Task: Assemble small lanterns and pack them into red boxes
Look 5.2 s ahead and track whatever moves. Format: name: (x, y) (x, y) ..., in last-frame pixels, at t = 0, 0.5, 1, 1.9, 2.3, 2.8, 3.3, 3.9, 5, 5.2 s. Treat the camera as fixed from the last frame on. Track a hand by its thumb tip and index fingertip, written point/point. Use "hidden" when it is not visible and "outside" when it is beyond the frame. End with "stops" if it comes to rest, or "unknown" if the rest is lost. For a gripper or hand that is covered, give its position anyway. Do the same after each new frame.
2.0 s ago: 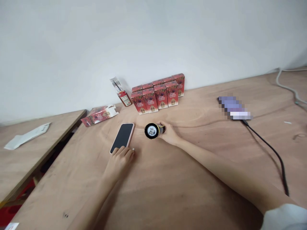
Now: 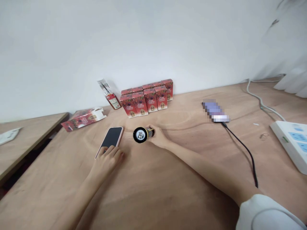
small black and gold lantern: (143, 134) (144, 134) (144, 134) (145, 134) (144, 136) (158, 120) (154, 124) (154, 123) (151, 126) (150, 126)
small white battery cover: hidden hidden hidden hidden hidden (139, 138) (139, 138) (139, 138) (139, 138) (128, 133)
left hand: (121, 151)/(121, 155) (131, 138)/(133, 139) (136, 137)/(138, 136) (133, 133)/(140, 135) (137, 133)/(135, 135) (141, 130)/(141, 129) (144, 138)/(144, 139) (136, 134)/(136, 132) (134, 135)/(136, 136) (134, 135)/(136, 136)
right hand: (144, 139)/(144, 132) (144, 139)/(144, 132) (143, 140)/(144, 132) (143, 140)/(144, 132) (144, 140)/(144, 133) (151, 126)/(156, 123) (148, 129)/(153, 124) (148, 130)/(152, 124) (146, 131)/(151, 126) (146, 132)/(150, 126)

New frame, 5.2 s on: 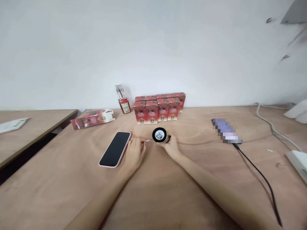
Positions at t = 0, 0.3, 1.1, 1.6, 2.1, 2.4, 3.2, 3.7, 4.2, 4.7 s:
small black and gold lantern: (161, 135) (160, 136) (160, 136) (158, 142) (157, 144) stops
small white battery cover: (147, 141) (150, 141) (146, 139) (153, 143) (152, 147) (151, 148) (152, 147) (154, 147) (155, 151) (158, 148)
left hand: (144, 143)/(145, 144) (145, 144)/(146, 147) (141, 140)/(144, 134) (150, 141)/(157, 142) (151, 142)/(156, 145) (149, 142)/(156, 145) (153, 143)/(155, 144) (154, 145)/(154, 147) (156, 147)/(157, 142) (159, 148)/(157, 143)
right hand: (156, 141)/(161, 135) (157, 140)/(161, 135) (157, 142)/(161, 136) (154, 147)/(157, 141) (154, 149)/(155, 142) stops

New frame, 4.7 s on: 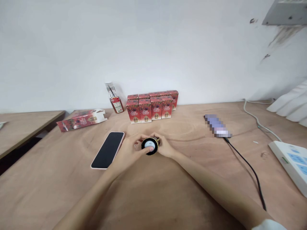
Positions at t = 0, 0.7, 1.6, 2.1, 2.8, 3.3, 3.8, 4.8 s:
small black and gold lantern: (150, 145) (152, 144) (168, 126) (166, 127) (164, 128) (163, 128) (163, 128) (158, 135)
left hand: (153, 147)/(150, 142) (152, 145)/(150, 141) (151, 142)/(152, 139) (150, 142)/(151, 142) (148, 143)/(153, 145) (151, 146)/(150, 144) (151, 146)/(151, 145) (140, 130)/(141, 133)
right hand: (149, 149)/(149, 142) (148, 149)/(149, 141) (157, 133)/(161, 129) (156, 134)/(159, 129) (154, 135)/(159, 130) (154, 135)/(158, 130) (154, 135)/(158, 131) (150, 140)/(155, 134)

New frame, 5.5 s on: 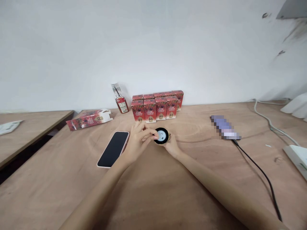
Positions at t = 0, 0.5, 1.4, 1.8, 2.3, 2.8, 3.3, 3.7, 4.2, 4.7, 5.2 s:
small black and gold lantern: (162, 136) (161, 137) (160, 138) (158, 140) (158, 140) (157, 139) (158, 131) (157, 134) (157, 133) (157, 135) (150, 147)
thin wire lantern handle: hidden hidden hidden hidden hidden hidden hidden (138, 146) (138, 142) (140, 136) (137, 134)
left hand: (157, 135)/(158, 138) (157, 136)/(158, 139) (155, 136)/(156, 140) (154, 139)/(154, 141) (151, 140)/(153, 143) (152, 146)/(154, 139) (152, 141)/(154, 140) (135, 151)/(134, 150) (137, 147)/(138, 148) (143, 126)/(141, 131) (139, 120)/(137, 124)
right hand: (154, 141)/(158, 134) (154, 141)/(158, 135) (154, 143)/(158, 137) (154, 144)/(157, 138) (154, 145)/(157, 139) (160, 139)/(163, 127) (162, 132)/(159, 129) (155, 137)/(157, 130) (156, 137)/(158, 131) (157, 136)/(156, 131) (150, 152)/(150, 145)

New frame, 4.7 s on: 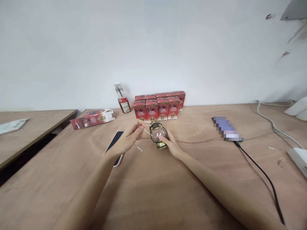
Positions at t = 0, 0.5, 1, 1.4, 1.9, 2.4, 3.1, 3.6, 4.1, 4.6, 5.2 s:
small black and gold lantern: (159, 135) (151, 147) (152, 146) (152, 147) (152, 146) (153, 146) (155, 147) (155, 146) (155, 144) (152, 149) (152, 150)
thin wire lantern handle: (141, 135) (139, 133) (139, 133) (137, 132) (137, 133) (138, 134) (139, 134) (141, 133) (140, 133) (138, 139) (137, 140)
left hand: (145, 126)/(143, 131) (141, 120)/(139, 124) (139, 120)/(138, 123) (137, 119)/(136, 123) (138, 119)/(137, 123) (136, 120)/(136, 124) (138, 123)/(137, 125) (142, 122)/(138, 124) (141, 126)/(140, 129) (147, 132)/(143, 139) (148, 134)/(142, 141)
right hand: (159, 135)/(158, 131) (152, 151)/(151, 144) (153, 151)/(152, 144) (154, 152)/(153, 145) (154, 150)/(152, 144) (156, 148)/(152, 144) (156, 148)/(151, 143) (159, 144)/(154, 146) (158, 143)/(153, 144) (156, 149)/(151, 148) (156, 151)/(148, 147)

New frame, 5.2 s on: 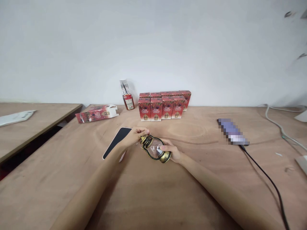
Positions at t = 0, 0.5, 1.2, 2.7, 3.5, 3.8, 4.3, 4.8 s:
small black and gold lantern: (155, 148) (155, 148) (150, 147) (176, 125) stops
red cardboard box with open flaps: (97, 114) (97, 114) (97, 114) (98, 114) (141, 141) (145, 137) stops
thin wire lantern handle: (141, 137) (140, 137) (135, 131) hidden hidden hidden hidden hidden
left hand: (152, 132)/(146, 138) (151, 132)/(143, 140) (142, 121)/(138, 125) (109, 116)/(102, 109) (141, 145)/(152, 139) (145, 148)/(149, 133) (152, 147)/(149, 131) (151, 148)/(149, 133)
right hand: (159, 149)/(151, 145) (159, 150)/(149, 143) (151, 155)/(149, 141) (168, 141)/(162, 136) (158, 150)/(152, 141) (160, 148)/(150, 140) (159, 146)/(152, 136) (160, 142)/(152, 136)

